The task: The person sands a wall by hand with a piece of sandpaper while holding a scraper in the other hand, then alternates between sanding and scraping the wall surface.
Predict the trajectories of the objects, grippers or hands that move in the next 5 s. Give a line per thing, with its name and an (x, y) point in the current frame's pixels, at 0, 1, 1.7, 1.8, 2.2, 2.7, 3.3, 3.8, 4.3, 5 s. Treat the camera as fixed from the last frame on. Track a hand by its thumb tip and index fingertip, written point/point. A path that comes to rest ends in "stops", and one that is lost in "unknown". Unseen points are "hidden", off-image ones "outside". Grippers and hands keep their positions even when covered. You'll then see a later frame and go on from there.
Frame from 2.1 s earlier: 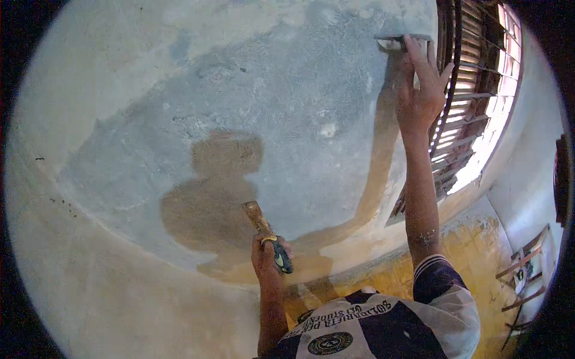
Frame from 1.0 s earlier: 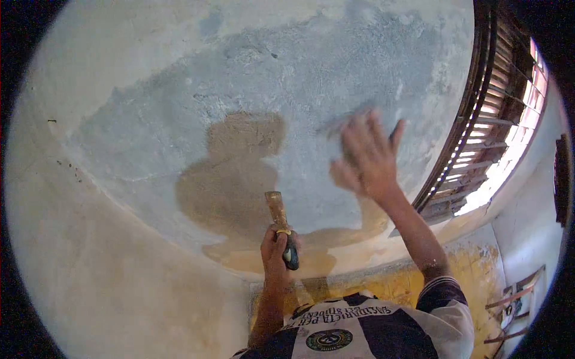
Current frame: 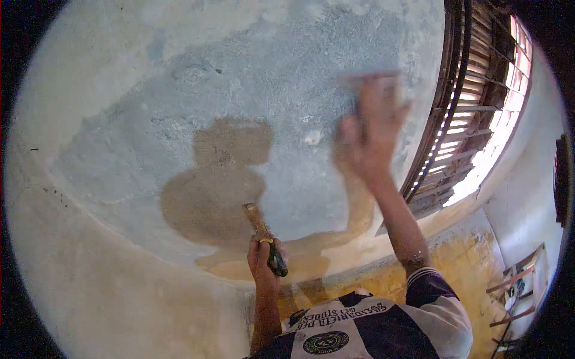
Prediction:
folded piece of sandpaper: (368, 81) (283, 86) (158, 165) (185, 120) (154, 130) (174, 96) (178, 99) (115, 129) (100, 158) (82, 202)
metal scraper with green and yellow handle: (264, 237) (227, 255) (173, 267) (165, 270) (151, 279) (146, 282) (155, 278) (143, 275) (134, 277) (127, 283)
left hand: (265, 241)/(267, 237) (225, 257)/(231, 253) (169, 271)/(180, 268) (163, 275)/(173, 272) (150, 283)/(158, 281) (147, 286)/(152, 281) (159, 283)/(162, 277) (147, 278)/(149, 273) (138, 281)/(139, 276) (129, 287)/(132, 283)
right hand: (342, 119)/(362, 82) (278, 131)/(282, 90) (173, 193)/(159, 172) (192, 151)/(185, 126) (165, 150)/(150, 128) (181, 126)/(173, 98) (178, 137)/(182, 102) (124, 165)/(116, 130) (110, 184)/(99, 163) (96, 216)/(85, 206)

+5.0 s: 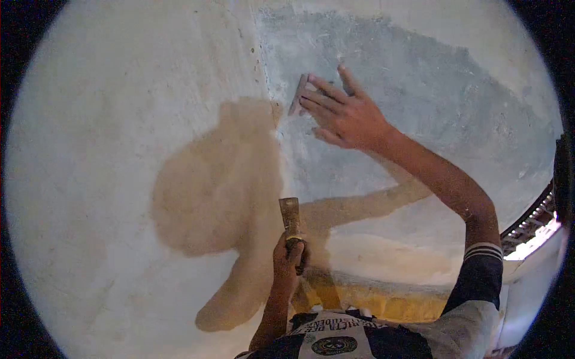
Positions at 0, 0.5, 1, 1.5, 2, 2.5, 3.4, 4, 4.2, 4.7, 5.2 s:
folded piece of sandpaper: (300, 95) (283, 52) (304, 30) (394, 120) (378, 126) (338, 64) (300, 104) (379, 86) (399, 104) (388, 116) (445, 122)
metal scraper with green and yellow handle: (293, 235) (297, 234) (296, 236) (304, 236) (311, 236) (306, 235) (306, 235) (304, 233) (308, 234) (323, 242) (322, 241)
left hand: (301, 243)/(300, 236) (306, 240)/(305, 234) (304, 241)/(303, 236) (312, 243)/(312, 238) (316, 246)/(318, 239) (315, 243)/(314, 240) (314, 241)/(312, 235) (313, 240)/(312, 236) (316, 243)/(316, 239) (330, 250)/(330, 245) (329, 249)/(329, 243)
right hand: (319, 128)/(305, 103) (303, 76)/(289, 53) (311, 59)/(309, 33) (389, 140)/(399, 113) (375, 150)/(388, 125) (316, 100)/(339, 64) (299, 133)/(287, 117) (358, 121)/(361, 104) (384, 134)/(393, 111) (395, 145)/(392, 121) (422, 148)/(443, 123)

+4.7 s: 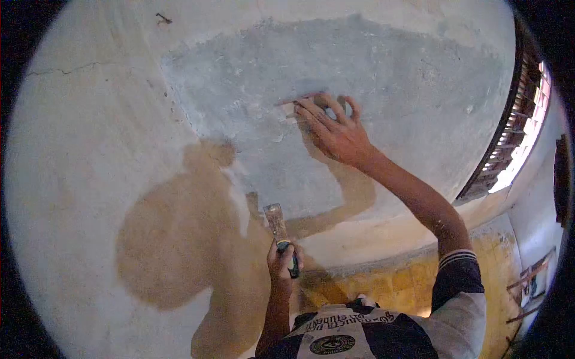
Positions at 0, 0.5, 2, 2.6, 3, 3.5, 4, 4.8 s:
folded piece of sandpaper: (298, 104) (359, 88) (484, 104) (458, 122) (461, 122) (459, 125) (488, 119) (475, 144)
metal scraper with green and yellow handle: (282, 240) (282, 240) (394, 207) (413, 206) (413, 210) (411, 209) (437, 193) (457, 190)
left hand: (291, 246)/(291, 241) (290, 244)/(289, 239) (403, 210)/(400, 208) (421, 210)/(416, 210) (420, 214)/(414, 211) (419, 215)/(414, 211) (445, 198)/(438, 194) (464, 192)/(458, 190)
right hand: (316, 129)/(302, 108) (344, 121)/(357, 90) (471, 117)/(484, 108) (444, 143)/(459, 123) (444, 138)/(464, 123) (447, 146)/(461, 127) (475, 135)/(488, 122) (469, 166)/(475, 145)

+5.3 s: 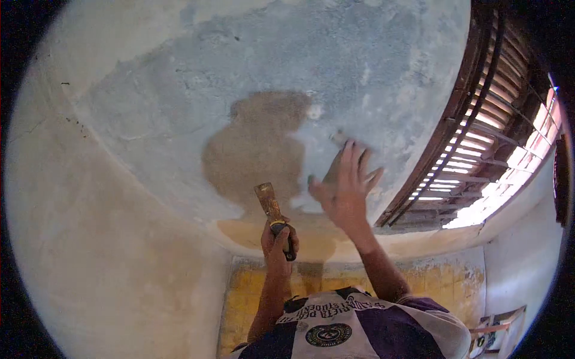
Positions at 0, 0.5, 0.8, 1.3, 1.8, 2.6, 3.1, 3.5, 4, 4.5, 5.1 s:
folded piece of sandpaper: (349, 143) (322, 101) (279, 132) (227, 117) (201, 151) (175, 148) (181, 152) (175, 155) (163, 148) (130, 142) (131, 149)
metal scraper with green and yellow handle: (277, 221) (231, 222) (214, 223) (190, 230) (164, 234) (151, 230) (154, 220) (157, 216) (139, 205) (130, 160) (142, 162)
left hand: (286, 227)/(284, 220) (241, 228)/(240, 221) (222, 228)/(222, 222) (198, 236)/(198, 230) (170, 238)/(172, 233) (155, 234)/(157, 230) (159, 224)/(161, 220) (161, 221)/(162, 216) (142, 211)/(145, 206) (129, 167)/(128, 150) (135, 167)/(133, 147)
right hand: (318, 179)/(350, 146) (281, 152)/(320, 111) (252, 174)/(279, 136) (206, 165)/(228, 125) (191, 183)/(201, 151) (169, 182)/(173, 149) (176, 188)/(179, 155) (172, 188)/(174, 158) (159, 176)/(159, 151) (141, 174)/(136, 155) (139, 178)/(146, 167)

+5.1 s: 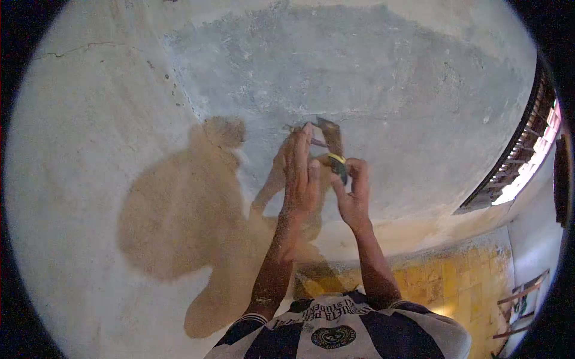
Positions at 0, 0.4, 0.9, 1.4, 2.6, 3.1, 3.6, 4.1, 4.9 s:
folded piece of sandpaper: (305, 136) (254, 120) (305, 131) (336, 104) (288, 75) (312, 102) (277, 72) (353, 46) (335, 21)
metal scraper with green and yellow handle: (335, 153) (388, 207) (390, 187) (401, 179) (444, 182) (451, 191) (444, 197) (439, 204) (455, 200)
left hand: (319, 161)/(306, 133) (298, 140)/(259, 127) (342, 153)/(306, 132) (354, 126)/(325, 101) (321, 84)/(292, 70) (349, 110)/(327, 101) (312, 88)/(292, 79) (367, 81)/(349, 57) (379, 50)/(350, 23)
right hand: (330, 178)/(340, 161) (378, 222)/(378, 217) (384, 201)/(386, 205) (397, 192)/(398, 195) (440, 194)/(440, 196) (446, 203)/(446, 205) (438, 208)/(437, 211) (432, 216)/(433, 219) (449, 212)/(449, 215)

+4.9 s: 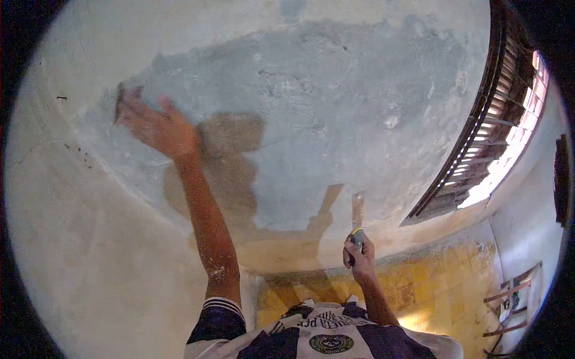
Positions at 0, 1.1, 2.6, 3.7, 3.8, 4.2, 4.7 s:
folded piece of sandpaper: (124, 101) (402, 94) (395, 139) (339, 131) (336, 130) (339, 133) (342, 147)
metal scraper with green and yellow handle: (357, 228) (429, 206) (438, 198) (402, 167) (398, 165) (398, 171) (399, 171)
left hand: (185, 94)/(148, 86) (407, 128)/(397, 92) (404, 166)/(404, 136) (356, 156)/(341, 134) (352, 156)/(340, 135) (339, 149)/(341, 135) (337, 156)/(336, 148)
right hand: (346, 243)/(348, 246) (424, 218)/(423, 221) (434, 207)/(431, 209) (414, 178)/(408, 164) (411, 179)/(405, 166) (410, 187)/(404, 174) (410, 184)/(405, 172)

